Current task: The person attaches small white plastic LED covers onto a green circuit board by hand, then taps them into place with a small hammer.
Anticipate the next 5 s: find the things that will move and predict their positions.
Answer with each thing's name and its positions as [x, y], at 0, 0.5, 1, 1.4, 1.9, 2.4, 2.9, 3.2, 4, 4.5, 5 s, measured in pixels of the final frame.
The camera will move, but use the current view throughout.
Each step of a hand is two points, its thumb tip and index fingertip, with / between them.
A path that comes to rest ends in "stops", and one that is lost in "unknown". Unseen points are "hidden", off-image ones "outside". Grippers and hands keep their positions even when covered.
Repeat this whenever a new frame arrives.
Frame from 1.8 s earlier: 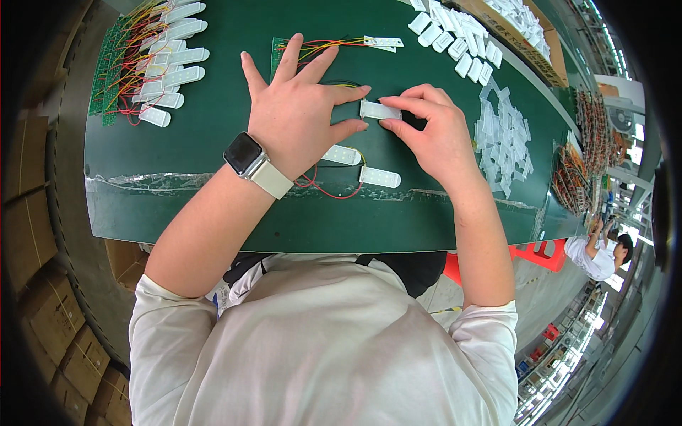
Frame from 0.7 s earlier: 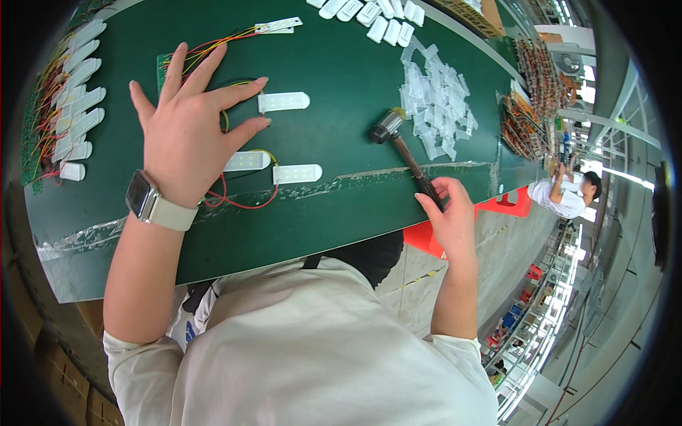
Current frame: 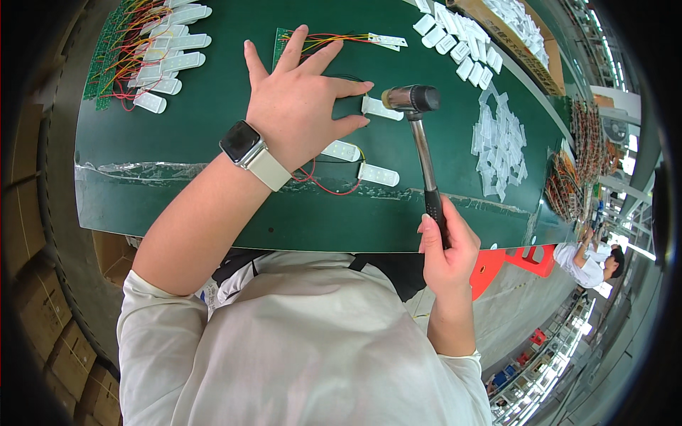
small hammer: [424, 158] [457, 165] [486, 167] [466, 195] [475, 188] stops
white plastic LED housing: hidden hidden hidden hidden hidden hidden hidden hidden hidden [454, 60] [398, 61]
wired white LED strip: [388, 42] [388, 42] [388, 42] [388, 42] [388, 42] [388, 42] [385, 59] [390, 71] [375, 78] [359, 96] [347, 85]
left hand: [350, 119]/[359, 87] [350, 119]/[360, 86] [348, 118]/[355, 85] [362, 177]/[393, 110] [366, 171]/[390, 108] [309, 70]/[321, 34] [294, 67]/[303, 36] [297, 68]/[312, 36] [293, 69]/[285, 64] [304, 51]/[294, 50] [346, 61]/[361, 61]
right hand: [423, 215]/[429, 193] [436, 215]/[446, 190] [471, 219]/[488, 200] [469, 231]/[485, 217] [467, 166]/[480, 146] [435, 143]/[445, 120] [383, 67]/[397, 57] [389, 72]/[398, 68] [427, 87]/[435, 71] [458, 61]/[460, 51] [430, 62]/[410, 55]

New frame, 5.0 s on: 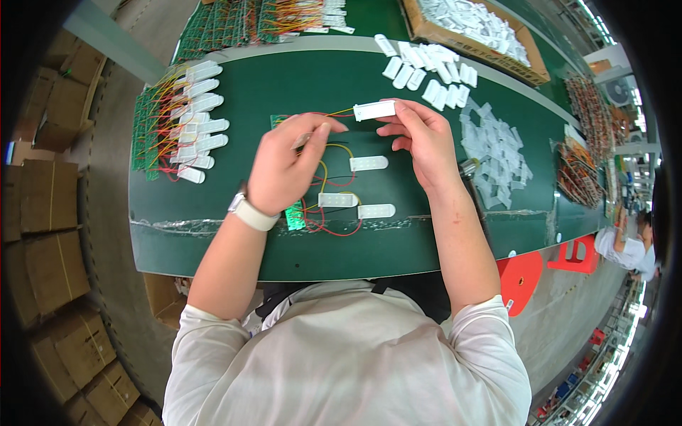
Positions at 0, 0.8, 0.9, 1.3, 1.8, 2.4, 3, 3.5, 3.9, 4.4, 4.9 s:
white plastic LED housing: [375, 110] [351, 125] [352, 122] [347, 120] [340, 121] [342, 120] [348, 127] [352, 127] [357, 129] [356, 129] [346, 130]
wired white LED strip: [343, 140] [326, 130] [327, 126] [333, 114] [333, 118] [335, 118] [339, 123] [344, 123] [350, 125] [348, 127] [337, 129]
left hand: [325, 128]/[338, 123] [305, 130]/[310, 119] [306, 126]/[310, 116] [311, 118]/[311, 108] [319, 122]/[322, 107] [321, 123]/[322, 102] [335, 128]/[334, 118] [342, 130]/[334, 122] [339, 132]/[332, 124] [326, 131]/[329, 119] [329, 125]/[331, 115]
right hand: [399, 103]/[385, 101] [372, 119]/[358, 118] [371, 118]/[357, 117] [367, 120]/[357, 116] [363, 118]/[350, 112] [360, 121]/[357, 116] [354, 131]/[351, 118] [352, 133]/[350, 121] [360, 132]/[358, 124] [363, 128]/[357, 122] [358, 136]/[352, 131]

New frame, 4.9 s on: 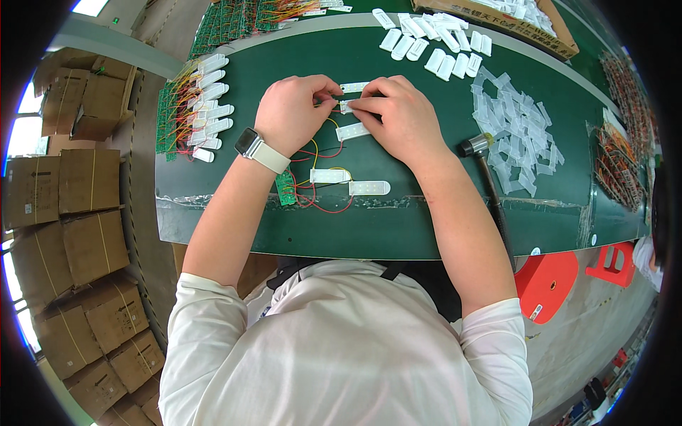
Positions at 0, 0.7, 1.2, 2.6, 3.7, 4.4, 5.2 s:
left hand: [331, 102]/[333, 92] [326, 101]/[326, 94] [331, 113]/[334, 93] [337, 112]/[342, 92] [339, 111]/[337, 89] [341, 123]/[338, 97] [339, 128]/[341, 93]
right hand: [361, 112]/[355, 107] [358, 112]/[355, 108] [359, 112]/[355, 107] [361, 111]/[356, 106] [360, 109]/[357, 102] [360, 110]/[358, 104] [366, 115]/[368, 102]

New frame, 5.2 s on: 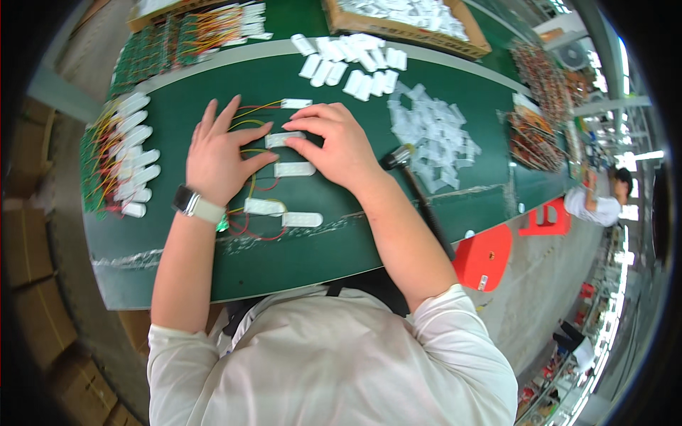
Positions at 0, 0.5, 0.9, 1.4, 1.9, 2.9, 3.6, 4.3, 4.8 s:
clear plastic LED cover: hidden [418, 117] [428, 113] [353, 135] [333, 135] [303, 128] [294, 134] [294, 134] [288, 135]
left hand: [263, 159]/[263, 124] [273, 159]/[268, 125] [270, 159]/[266, 125] [279, 152]/[274, 121] [281, 152]/[273, 122] [283, 153]/[274, 119] [282, 153]/[273, 120] [284, 151]/[275, 118] [274, 153]/[269, 119]
right hand: [291, 143]/[292, 130] [406, 120]/[415, 113] [420, 113]/[418, 108] [342, 145]/[343, 112] [325, 143]/[324, 120] [297, 142]/[297, 122] [288, 147]/[286, 128] [288, 146]/[288, 125] [429, 188]/[448, 182]

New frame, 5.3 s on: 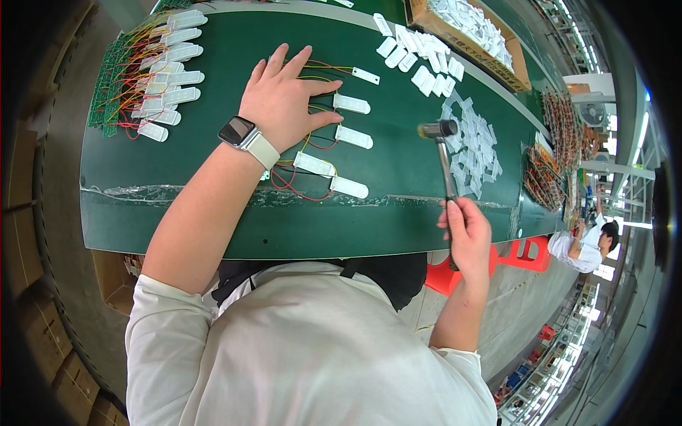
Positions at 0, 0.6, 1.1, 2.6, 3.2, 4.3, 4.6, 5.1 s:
small hammer: [447, 179] [370, 128] [391, 140] [440, 168] stops
white plastic LED housing: hidden hidden hidden [385, 28] [391, 62] [367, 88] [366, 84] [360, 88]
wired white LED strip: [365, 76] [365, 76] [365, 76] [365, 76] [365, 76] [338, 99] [332, 103] [339, 98]
left hand: [332, 115]/[333, 81] [336, 117]/[336, 80] [331, 116]/[334, 80] [356, 161]/[357, 110] [322, 98]/[330, 66] [306, 103]/[292, 95] [315, 122]/[299, 101] [304, 100]/[295, 94]
right hand: [446, 202]/[443, 204] [389, 164]/[390, 160] [402, 179]/[407, 169] [378, 29]/[386, 20] [395, 71]/[389, 56] [369, 86]/[375, 73] [369, 82]/[376, 69] [363, 85]/[368, 73]

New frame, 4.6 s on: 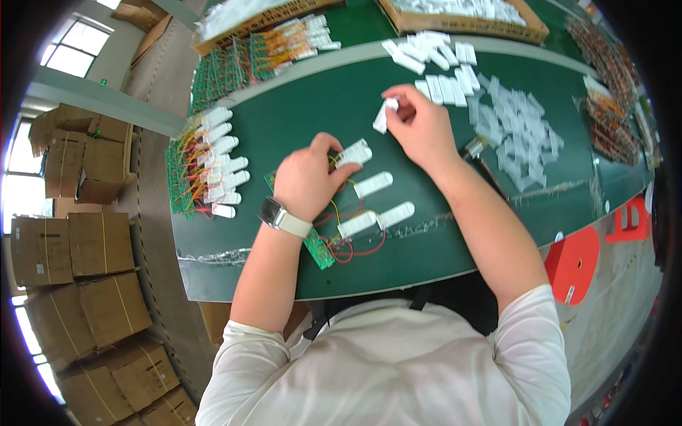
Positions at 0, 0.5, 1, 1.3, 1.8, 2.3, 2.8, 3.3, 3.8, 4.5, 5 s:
white plastic LED housing: [385, 115] [381, 122] [374, 123] [364, 130] [360, 135] [370, 133] [366, 134] [360, 139] stops
wired white LED strip: [353, 150] [354, 145] [347, 126] [346, 124] [364, 125] [362, 129] [359, 133] [354, 139] stops
left hand: [356, 168]/[334, 154] [336, 153]/[327, 150] [326, 138]/[322, 130] [324, 139]/[322, 132] [335, 142]/[344, 131] [355, 152]/[359, 134] [350, 150]/[356, 139] [346, 153]/[343, 138] stops
right hand: [386, 112]/[387, 97] [381, 118]/[381, 105] [374, 119]/[374, 108] [367, 123]/[368, 115] [372, 120]/[362, 117] [385, 118]/[377, 115] [372, 123]/[370, 119] [363, 135]/[358, 130] [361, 146]/[352, 135] [365, 143]/[359, 136] [359, 145]/[355, 133]

